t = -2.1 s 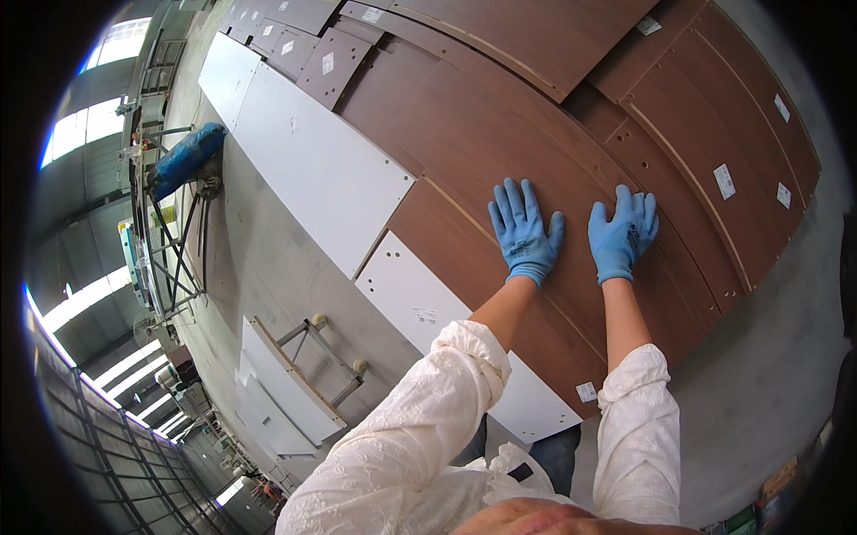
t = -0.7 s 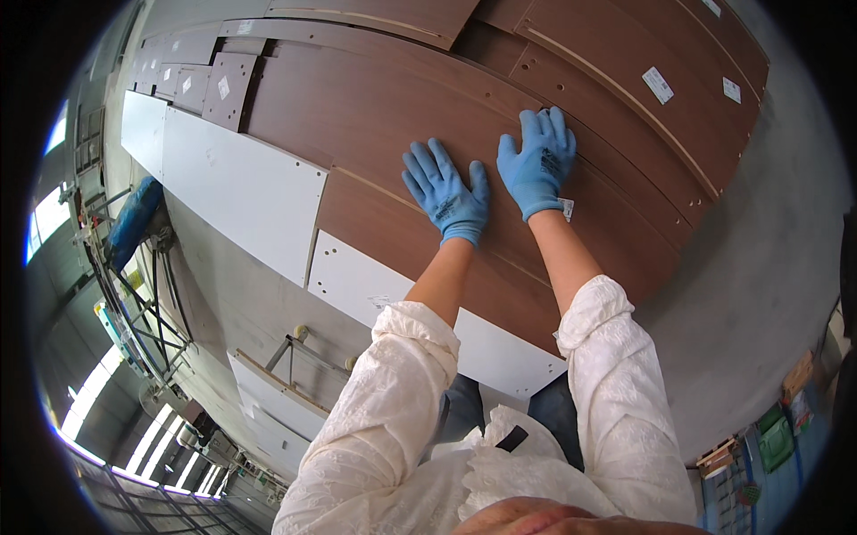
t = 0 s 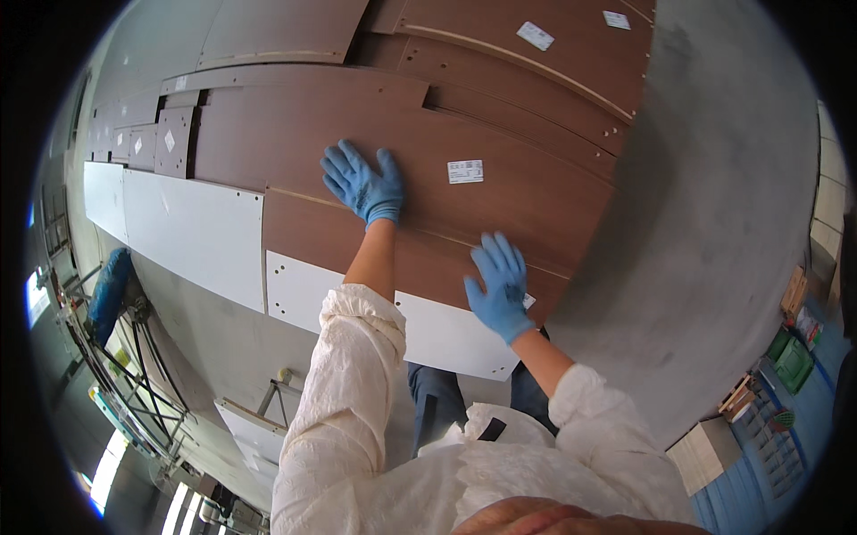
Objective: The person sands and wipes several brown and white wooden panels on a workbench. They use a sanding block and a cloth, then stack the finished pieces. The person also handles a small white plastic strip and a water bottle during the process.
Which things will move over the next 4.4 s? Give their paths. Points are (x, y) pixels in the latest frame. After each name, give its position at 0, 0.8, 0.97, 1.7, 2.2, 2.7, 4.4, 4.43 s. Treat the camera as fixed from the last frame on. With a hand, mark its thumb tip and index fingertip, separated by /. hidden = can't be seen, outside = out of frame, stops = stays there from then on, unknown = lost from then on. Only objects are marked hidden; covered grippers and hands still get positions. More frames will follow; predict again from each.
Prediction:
left hand: (385, 152)/(341, 141) (386, 401)/(372, 394) (375, 418)/(369, 412) (297, 431)/(303, 426) (236, 426)/(241, 426) (193, 398)/(199, 398) (159, 417)/(159, 419) (160, 417)/(160, 419)
right hand: (472, 278)/(477, 254) (563, 369)/(565, 353) (546, 381)/(550, 364) (361, 408)/(368, 390) (196, 344)/(202, 329) (167, 298)/(170, 293) (116, 390)/(117, 388) (116, 391)/(116, 389)

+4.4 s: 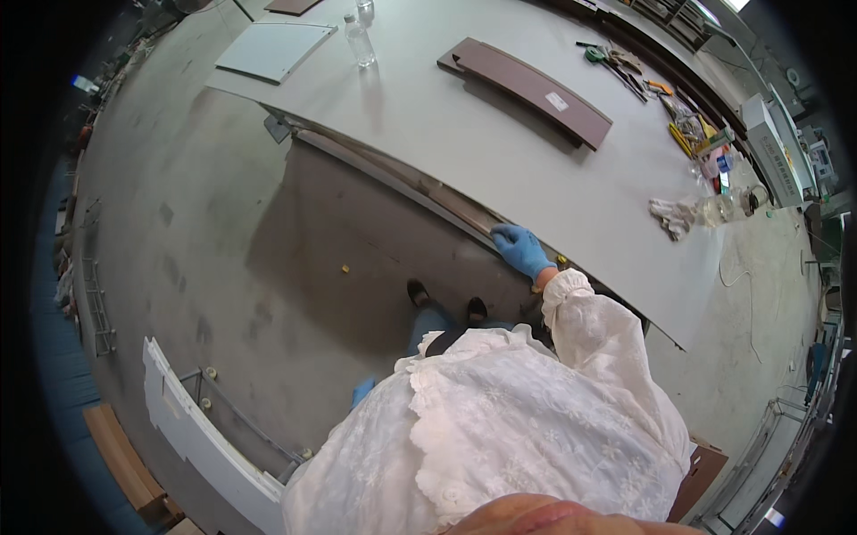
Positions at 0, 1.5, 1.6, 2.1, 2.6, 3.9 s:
grooved brown panel with label: (532, 88) (542, 95) (542, 96) (534, 94) (530, 83) (491, 101)
left hand: (379, 376)/(377, 383) (495, 81)/(500, 94) (495, 83)/(499, 96) (489, 90)/(498, 99) (498, 89)/(503, 93) (453, 86)/(461, 94)
right hand: (500, 241)/(499, 236) (528, 202)/(526, 198) (530, 203)/(527, 201) (527, 211)/(522, 207) (534, 222)/(532, 226) (552, 191)/(553, 191)

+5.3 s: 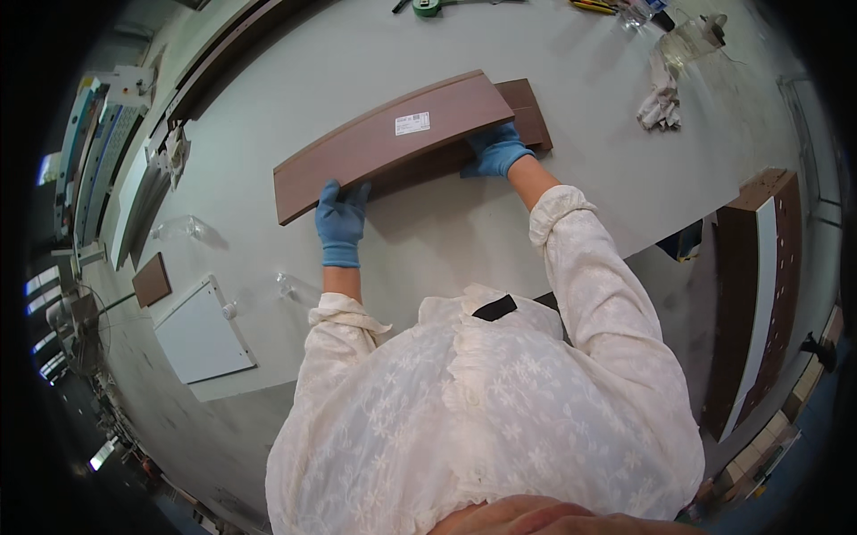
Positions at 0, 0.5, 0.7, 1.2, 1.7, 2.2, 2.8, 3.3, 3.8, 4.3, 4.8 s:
grooved brown panel with label: (388, 140) (400, 143) (399, 139) (433, 121) (433, 121) hidden hidden hidden hidden hidden hidden
narrow brown panel: (449, 155) (506, 259) (542, 304) (631, 354) (708, 377) (753, 396) (764, 402) (766, 425) (758, 436) (749, 452) (738, 471)
left hand: (330, 186)/(332, 177) (349, 184)/(363, 173) (355, 176)/(366, 169) (479, 174)/(484, 174) (712, 324)/(704, 325) (762, 354)/(757, 358) (775, 371)/(770, 372) (778, 396)/(768, 401) (769, 426)/(765, 428) (762, 439)/(758, 441) (750, 455)/(748, 456)
right hand: (466, 171)/(460, 123) (519, 277)/(525, 235) (543, 326)/(563, 292) (607, 370)/(639, 359) (684, 387)/(705, 385) (725, 426)/(722, 437) (740, 431)/(737, 428) (745, 449)/(747, 448) (737, 446)/(735, 443) (727, 466)/(726, 461) (719, 483)/(719, 480)

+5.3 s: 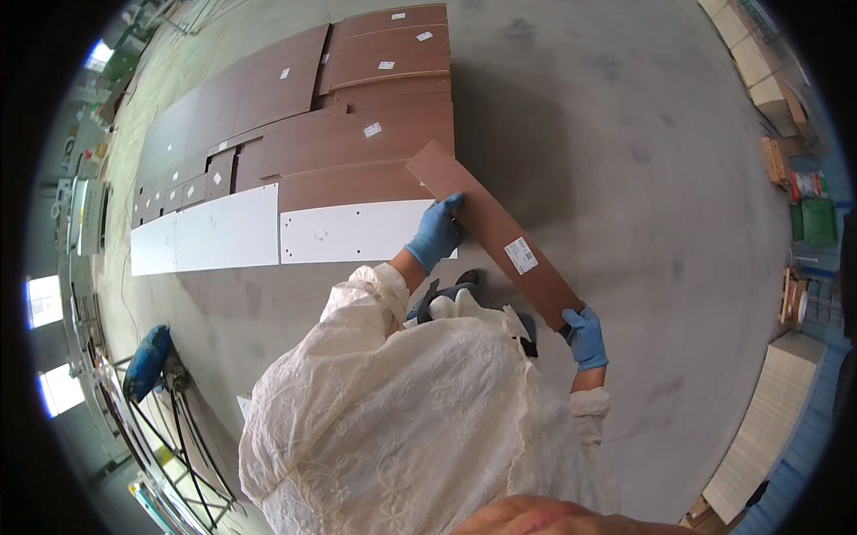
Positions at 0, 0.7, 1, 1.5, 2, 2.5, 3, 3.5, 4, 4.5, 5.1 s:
narrow brown panel: (498, 237) (502, 148) (464, 116) (415, 95) (405, 96) (407, 93) stops
left hand: (455, 196)/(462, 195) (470, 156)/(471, 152) (445, 131)/(444, 127) (401, 110)/(398, 108) (391, 111)/(388, 112) (413, 100)/(386, 97) (415, 101)/(386, 98) (415, 100)/(388, 96) (415, 102)/(387, 97) (415, 102)/(388, 98) (412, 96)/(385, 95)
right hand: (567, 311)/(562, 301) (576, 180)/(568, 176) (538, 135)/(533, 136) (477, 107)/(477, 109) (461, 102)/(464, 105) (472, 100)/(477, 99) (461, 101)/(469, 110) (462, 101)/(473, 111) (463, 100)/(473, 109) (462, 99)/(473, 107) (471, 105)/(481, 112)

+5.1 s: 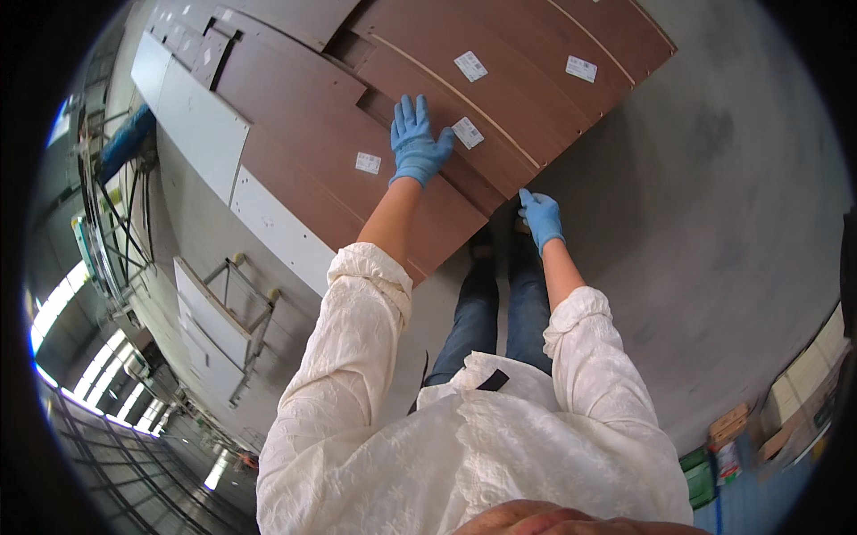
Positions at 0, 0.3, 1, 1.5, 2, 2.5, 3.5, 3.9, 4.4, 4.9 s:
left hand: (451, 133)/(419, 100) (416, 233)/(387, 209) (404, 382)/(397, 369) (380, 414)/(385, 415) (337, 404)/(345, 402) (258, 352)/(264, 348) (161, 273)/(168, 271) (160, 258)/(169, 255) (172, 271)/(176, 269) (138, 255)/(141, 252)
right hand: (520, 192)/(523, 210) (545, 246)/(550, 255) (514, 303)/(521, 301) (436, 325)/(448, 313) (354, 308)/(363, 306) (313, 256)/(323, 253) (179, 184)/(179, 183) (146, 158)/(146, 156) (130, 208)/(134, 202) (133, 177)/(135, 173)

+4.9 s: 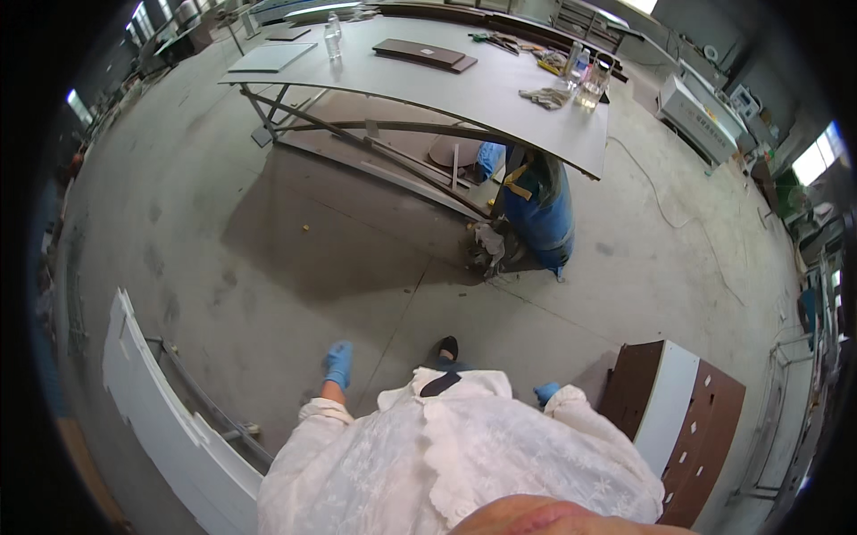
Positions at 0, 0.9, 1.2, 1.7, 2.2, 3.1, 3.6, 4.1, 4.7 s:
short brown wooden strip: hidden hidden hidden (575, 58) (575, 58) (575, 58) (567, 65) (600, 51) (646, 65)
left hand: (346, 344)/(351, 348) (543, 159)/(535, 139) (564, 161)/(545, 144) (549, 172)/(533, 150) (631, 151)/(620, 156) (589, 67)/(577, 58) (579, 72)/(567, 65) (613, 56)/(600, 53) (666, 80)/(652, 78)
right hand: (531, 389)/(534, 394) (550, 353)/(544, 360) (592, 346)/(588, 352) (647, 287)/(644, 290) (665, 229)/(663, 233) (660, 150)/(660, 152) (651, 135)/(650, 139) (636, 66)/(632, 63) (663, 75)/(648, 66)

